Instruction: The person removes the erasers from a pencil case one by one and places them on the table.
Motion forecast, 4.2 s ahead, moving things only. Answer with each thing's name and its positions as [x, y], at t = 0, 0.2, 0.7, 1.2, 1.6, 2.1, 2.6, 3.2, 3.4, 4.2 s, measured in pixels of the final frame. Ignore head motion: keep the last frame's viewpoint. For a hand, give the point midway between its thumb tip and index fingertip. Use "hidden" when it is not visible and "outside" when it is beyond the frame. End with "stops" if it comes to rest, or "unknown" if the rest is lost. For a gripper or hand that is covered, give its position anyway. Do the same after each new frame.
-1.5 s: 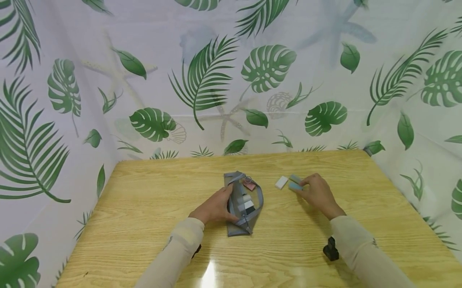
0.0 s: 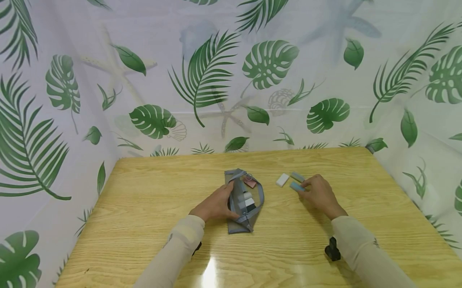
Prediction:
right hand: [301, 186] [301, 186] [300, 187] [300, 186] [301, 186] [301, 185] [295, 181] [279, 185] [275, 186] [261, 187]

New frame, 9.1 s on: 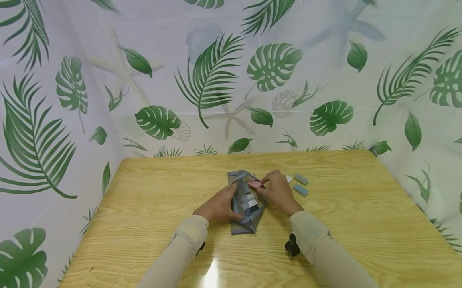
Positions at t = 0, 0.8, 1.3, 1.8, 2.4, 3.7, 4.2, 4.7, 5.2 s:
pink eraser: [255, 184] [264, 182] [278, 176] [297, 175] [311, 180] [315, 188] stops
right hand: [263, 184] [273, 182] [287, 176] [303, 175] [316, 181] [319, 189] stops

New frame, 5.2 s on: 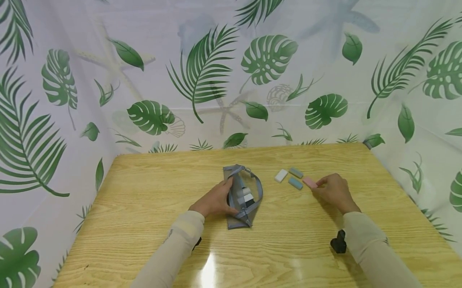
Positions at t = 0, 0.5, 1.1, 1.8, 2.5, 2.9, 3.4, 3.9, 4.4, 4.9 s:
right hand: [313, 184] [313, 184] [313, 181] [296, 172] [275, 175] [267, 182] [261, 189] [258, 193] [260, 195] [259, 197]

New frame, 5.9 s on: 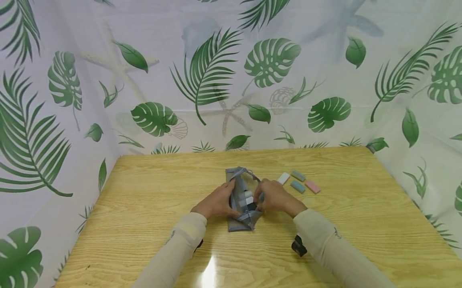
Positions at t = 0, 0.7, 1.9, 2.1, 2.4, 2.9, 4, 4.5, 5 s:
black eraser: [251, 206] [252, 206] [253, 206] [253, 206] [253, 206] [256, 205] [273, 183] [281, 179] [290, 185]
right hand: [261, 201] [262, 201] [262, 200] [263, 201] [262, 201] [266, 199] [282, 182] [291, 179] [298, 184]

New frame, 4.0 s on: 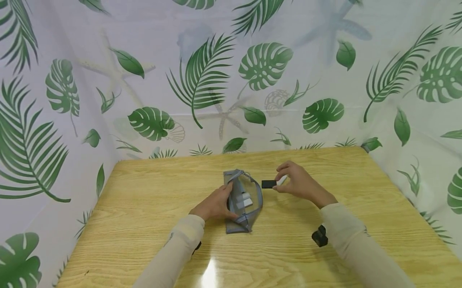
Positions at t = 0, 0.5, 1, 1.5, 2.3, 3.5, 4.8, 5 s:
black eraser: [269, 184] [278, 180] [286, 186] [286, 190] stops
right hand: [278, 183] [287, 180] [294, 184] [293, 189] stops

